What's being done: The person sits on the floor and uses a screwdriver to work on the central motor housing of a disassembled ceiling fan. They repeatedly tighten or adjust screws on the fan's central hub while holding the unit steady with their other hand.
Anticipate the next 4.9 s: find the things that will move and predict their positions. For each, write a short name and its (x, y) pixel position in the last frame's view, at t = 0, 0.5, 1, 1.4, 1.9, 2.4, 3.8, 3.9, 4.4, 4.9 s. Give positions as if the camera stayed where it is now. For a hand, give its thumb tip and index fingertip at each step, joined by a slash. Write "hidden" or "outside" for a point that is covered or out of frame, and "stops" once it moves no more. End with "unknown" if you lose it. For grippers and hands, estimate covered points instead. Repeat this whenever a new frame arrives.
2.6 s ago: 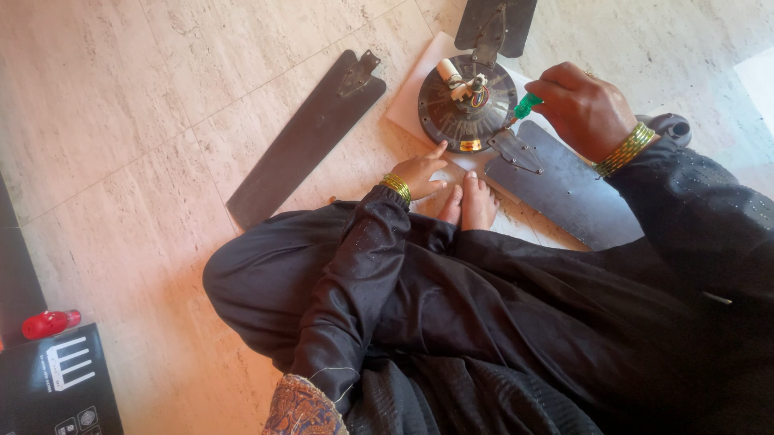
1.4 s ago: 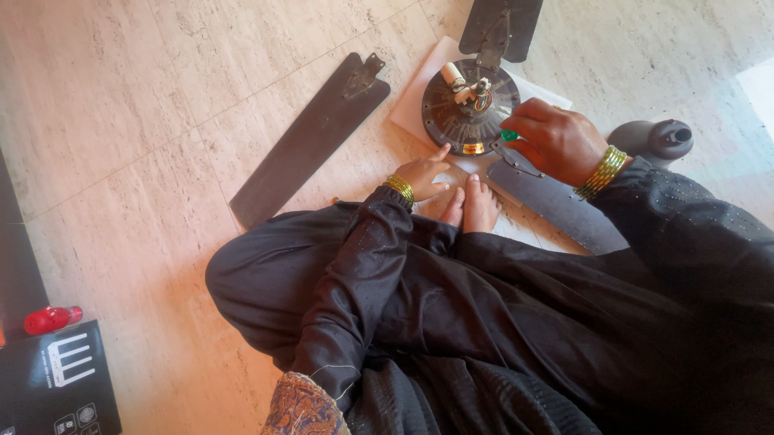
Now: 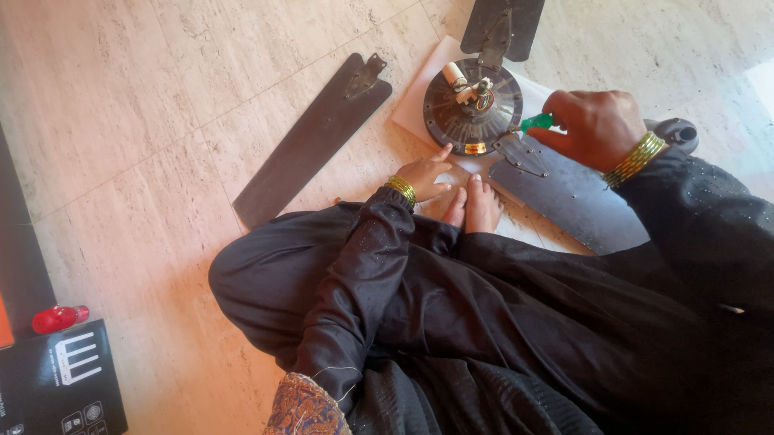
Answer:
green-handled screwdriver: (535, 123) (527, 120) (533, 118) (535, 121) (538, 123) (531, 124) (545, 120) (548, 120) (528, 126) (518, 129)
right hand: (533, 132)/(558, 122) (541, 131)/(528, 128) (547, 118)/(543, 105) (550, 122)/(545, 110) (556, 127)/(550, 113) (549, 125)/(542, 113) (546, 106)/(574, 104) (553, 108)/(573, 106) (521, 138)/(517, 106) (536, 128)/(509, 120)

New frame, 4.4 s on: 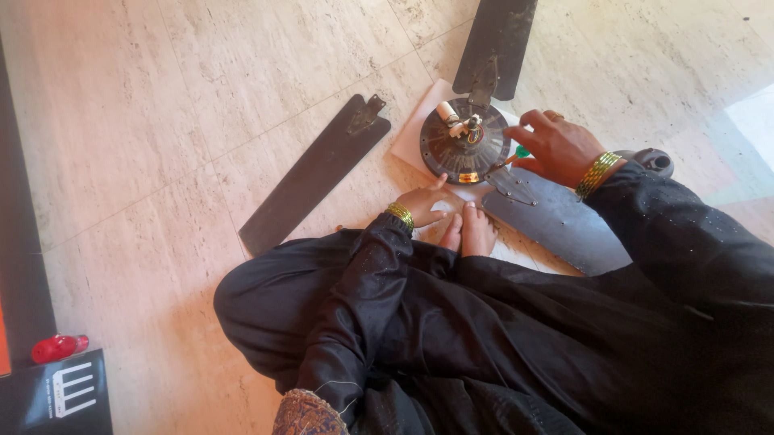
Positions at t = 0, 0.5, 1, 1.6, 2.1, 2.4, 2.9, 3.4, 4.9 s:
green-handled screwdriver: (520, 153) (511, 157) (518, 165) (555, 153) (565, 156) (575, 153) (584, 155) (552, 159) (575, 153)
small dark screw: hidden hidden hidden (499, 171) (499, 171) (515, 162) (505, 170) (495, 178) (424, 209)
left hand: (444, 215)/(448, 196) (445, 216)/(449, 197) (446, 216)/(447, 197) (447, 216)/(447, 198) (469, 183)/(475, 175) (509, 167)/(521, 160) (511, 169)/(509, 169) (492, 184)/(485, 177) (414, 210)/(416, 210)
right hand: (514, 164)/(509, 136) (527, 156)/(503, 149) (523, 153)/(522, 152) (558, 157)/(571, 154) (579, 161)/(572, 155) (588, 153)/(581, 153) (598, 158)/(588, 153) (570, 166)/(563, 165) (582, 141)/(599, 148)

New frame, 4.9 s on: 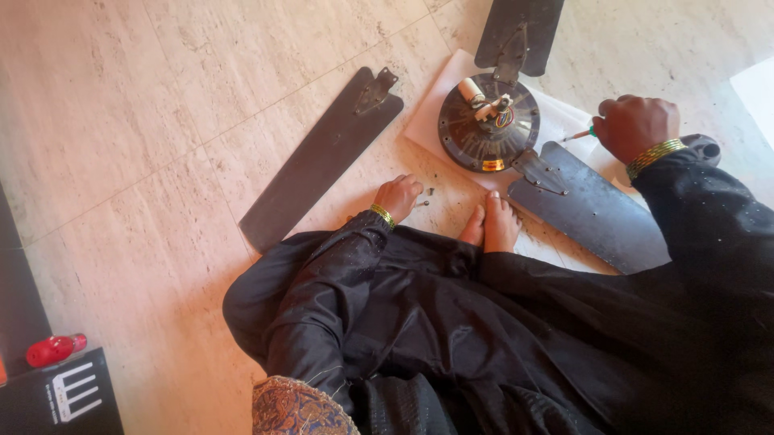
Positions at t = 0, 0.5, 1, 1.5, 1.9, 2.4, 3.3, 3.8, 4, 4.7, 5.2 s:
green-handled screwdriver: (585, 133) (578, 133) (575, 133) (572, 135) stops
left hand: (413, 194)/(416, 194) (430, 205)/(426, 173) (424, 204)/(436, 189) (421, 199)/(430, 196) (421, 198)/(429, 193) (419, 197)/(423, 194) (415, 196)/(414, 196) (414, 199)/(415, 180) (412, 198)/(421, 179) (412, 186)/(417, 182) (391, 186)/(399, 172)
right hand: (593, 120)/(611, 127) (586, 117)/(601, 123) (581, 117)/(595, 120) (579, 120)/(593, 124) (577, 120)/(590, 123) (574, 123)/(587, 125) (579, 122)/(594, 125) (580, 123)/(594, 126) (580, 122)/(594, 125) (579, 122)/(593, 125) (580, 123)/(599, 131)

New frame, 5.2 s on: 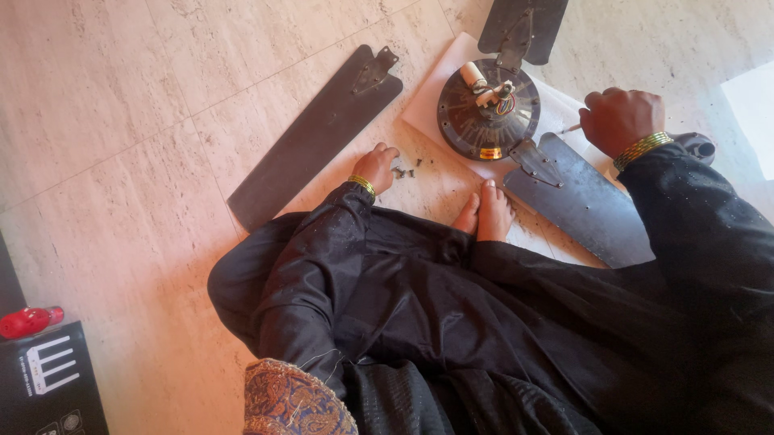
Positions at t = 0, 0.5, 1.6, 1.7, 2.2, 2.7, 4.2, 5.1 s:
green-handled screwdriver: (573, 128) (573, 128) (580, 84) (592, 73) (570, 33) (543, 47) (520, 33) (545, 48)
left hand: (387, 169)/(396, 155) (417, 177)/(426, 159) (417, 176)/(414, 155) (413, 182)/(402, 145) (411, 178)/(386, 139) (411, 178)/(388, 139) (490, 139)/(460, 89) (483, 140)/(463, 89)
right hand: (581, 110)/(599, 119) (580, 102)/(599, 113) (582, 50)/(594, 43) (602, 34)/(616, 25) (594, 5)/outside (556, 29)/(562, 13) (519, 27)/(523, 15) (570, 37)/(566, 33)

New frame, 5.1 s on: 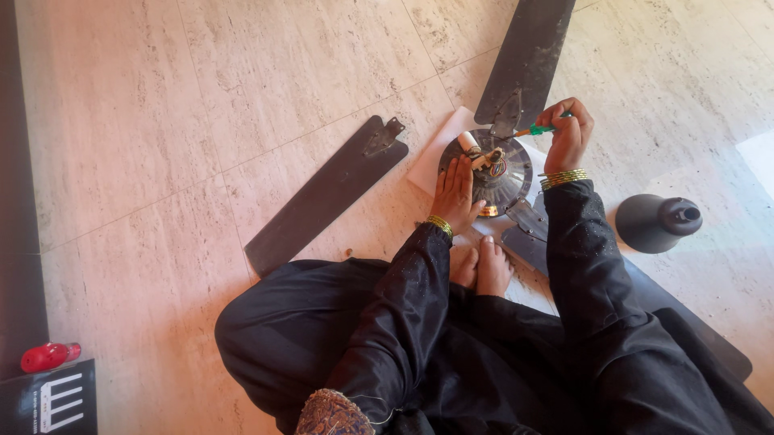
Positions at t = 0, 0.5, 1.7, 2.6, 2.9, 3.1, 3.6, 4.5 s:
green-handled screwdriver: (538, 129) (543, 130) (536, 122) (521, 128) (531, 127) (539, 125) (521, 127) (509, 137)
right hand: (560, 122)/(556, 118) (569, 124)/(566, 120) (549, 109)/(547, 106) (522, 116)/(535, 117) (540, 121)/(543, 117) (555, 115)/(553, 112) (525, 111)/(526, 111) (515, 111)/(519, 115)

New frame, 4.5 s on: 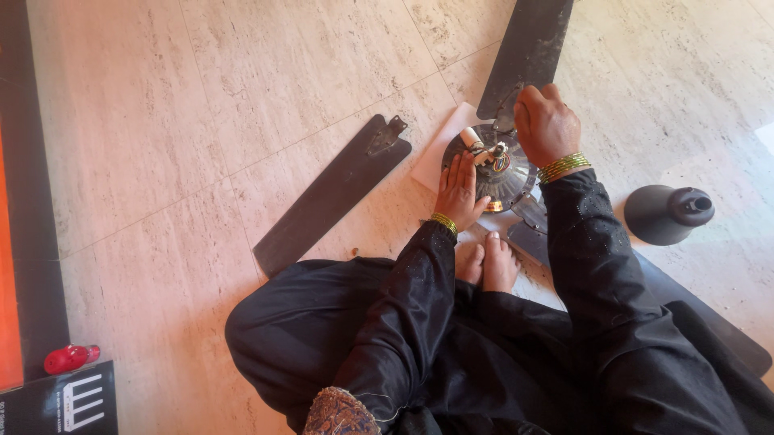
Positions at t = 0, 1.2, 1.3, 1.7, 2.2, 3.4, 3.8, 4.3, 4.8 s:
green-handled screwdriver: (513, 130) (545, 108) (548, 109) (546, 111) (523, 113) (539, 108) stops
right hand: (518, 104)/(523, 108) (564, 85)/(577, 92) (567, 86)/(583, 93) (564, 89)/(574, 95) (515, 110)/(524, 106) (554, 86)/(554, 80) (562, 87)/(562, 81) (572, 88)/(569, 75) (549, 95)/(564, 97)

